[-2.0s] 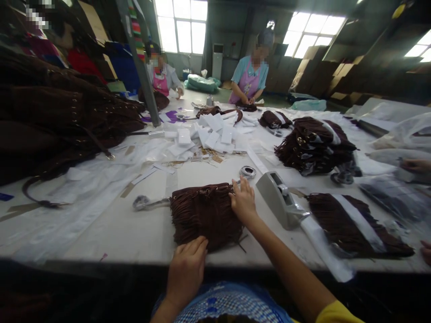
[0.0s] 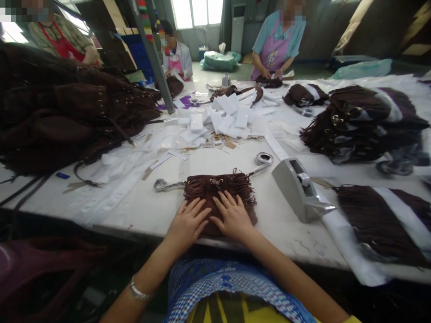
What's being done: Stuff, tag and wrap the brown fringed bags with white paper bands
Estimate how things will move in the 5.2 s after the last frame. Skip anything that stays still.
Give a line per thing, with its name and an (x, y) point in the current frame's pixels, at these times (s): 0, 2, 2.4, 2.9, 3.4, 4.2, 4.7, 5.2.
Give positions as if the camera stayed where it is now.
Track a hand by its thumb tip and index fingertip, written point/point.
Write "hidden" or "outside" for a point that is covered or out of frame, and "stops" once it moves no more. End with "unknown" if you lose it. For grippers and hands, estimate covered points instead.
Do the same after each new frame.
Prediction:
brown fringed bag: (220, 201) (219, 195) (217, 212) (219, 215) (222, 217) (223, 216) (222, 215) (215, 220)
white paper sheet: hidden (239, 119) (239, 184) (238, 217) (224, 209) (221, 214) (218, 214) (217, 214)
left hand: (204, 222)/(211, 211) (222, 194)/(223, 197) (222, 193)/(222, 194) (217, 190)/(220, 192) (222, 196)/(225, 201) (213, 201)/(211, 206) (218, 202)/(213, 199) (216, 204)/(215, 202)
right hand: (211, 219)/(214, 199) (244, 124)/(243, 123) (244, 171)/(239, 166) (248, 222)/(243, 218) (223, 205)/(221, 205) (222, 199)/(219, 202) (235, 193)/(228, 205) (218, 206)/(219, 208)

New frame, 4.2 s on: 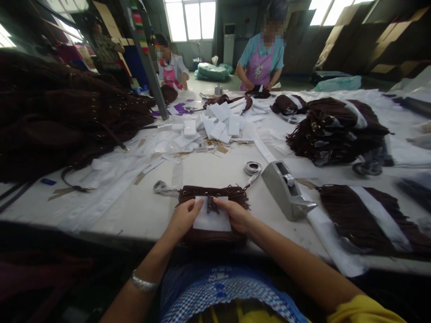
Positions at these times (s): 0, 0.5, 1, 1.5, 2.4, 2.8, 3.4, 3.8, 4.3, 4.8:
brown fringed bag: (213, 214) (212, 215) (204, 220) stops
white paper sheet: (212, 214) (210, 214) (208, 214) (202, 216) (207, 207) (203, 218) stops
left hand: (204, 202)/(203, 207) (209, 203)/(205, 200) (208, 204)/(206, 203) (203, 207)/(203, 203) (209, 215)/(210, 207) stops
right hand: (213, 200)/(211, 203) (226, 194)/(219, 206) (209, 206)/(211, 209) (208, 203)/(210, 211) (210, 205)/(207, 211) (210, 206)/(208, 214) (291, 195)/(287, 188) (311, 188)/(304, 195) (315, 212)/(315, 215) (267, 217)/(266, 219)

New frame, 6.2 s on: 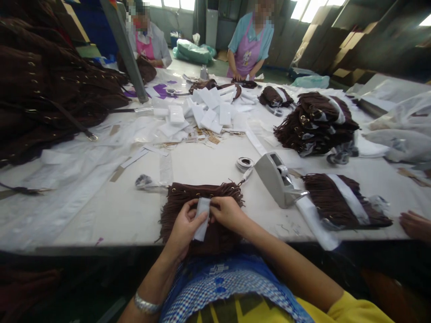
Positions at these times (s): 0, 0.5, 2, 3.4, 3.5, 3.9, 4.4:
white paper sheet: (201, 219) (209, 218) (213, 215) (199, 216) (198, 217) (196, 216) (200, 214)
left hand: (209, 212)/(201, 202) (212, 210)/(207, 208) (207, 222)/(197, 212) (203, 223)/(198, 212) (203, 224)/(198, 213) (201, 221)/(198, 211) (202, 219)/(194, 205)
right hand: (211, 209)/(207, 214) (207, 231)/(211, 235) (307, 180)/(297, 189) (200, 216)/(209, 225) (201, 216)/(211, 225) (203, 219)/(207, 226) (215, 215)/(208, 211)

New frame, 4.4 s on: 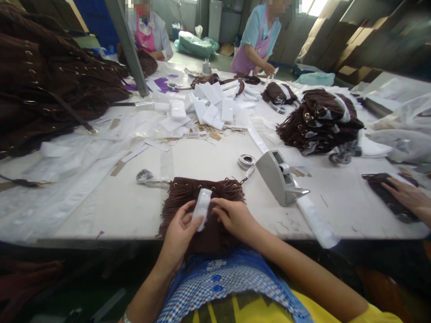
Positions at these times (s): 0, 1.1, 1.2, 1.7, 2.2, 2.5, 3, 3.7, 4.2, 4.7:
brown fringed bag: (203, 214) (203, 214) (203, 214) (217, 211) (215, 215) (214, 209) (215, 210) (216, 208) stops
white paper sheet: (201, 209) (217, 196) stops
coiled strap wrapped in plastic: (246, 161) (245, 155) (245, 155) (207, 178) hidden hidden hidden hidden hidden hidden
left hand: (202, 214)/(195, 201) (212, 251)/(216, 258) (194, 207)/(201, 207) (216, 199)/(218, 197) (209, 183)/(208, 183) (206, 178)/(209, 168) (197, 231)/(203, 210) (215, 250)/(222, 246) (213, 248)/(221, 243) (213, 248)/(222, 244)
right hand: (216, 210)/(208, 207) (240, 156)/(245, 153) (240, 157)/(244, 150) (216, 187)/(196, 172) (207, 186)/(218, 189) (219, 166)/(214, 166) (254, 210)/(245, 201) (277, 221)/(274, 222) (254, 220)/(259, 218) (257, 219)/(262, 217)

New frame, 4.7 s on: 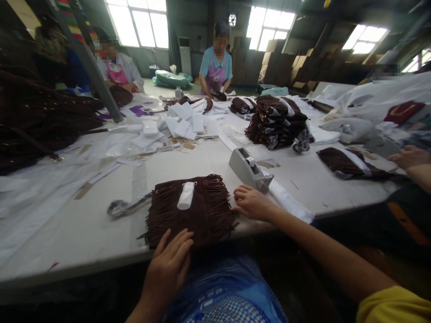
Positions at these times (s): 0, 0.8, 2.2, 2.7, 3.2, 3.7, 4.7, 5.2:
left hand: (185, 251)/(195, 244) (185, 250)/(194, 243) (147, 239)/(157, 229) (192, 252)/(202, 240) (197, 248)/(202, 242) (196, 248)/(202, 243) (192, 245)/(205, 233) unknown
right hand: (230, 212)/(236, 210) (210, 183)/(202, 179) (201, 239)/(191, 228) (240, 223)/(230, 221) (224, 235)/(221, 227) (212, 226)/(208, 219) (202, 175)/(201, 175) (170, 132)/(179, 125)

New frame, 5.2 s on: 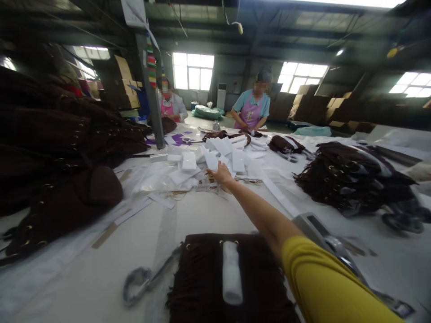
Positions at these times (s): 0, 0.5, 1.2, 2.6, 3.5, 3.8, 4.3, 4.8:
brown fringed bag: (229, 284) (229, 284) (226, 283) (220, 271) (218, 286) (217, 282) (211, 286) (207, 287)
folded white paper pad: (222, 165) (232, 163) (283, 297) hidden hidden hidden hidden hidden
right hand: (210, 170)/(219, 163) (247, 165)/(243, 163) outside/(301, 315) outside outside outside outside outside

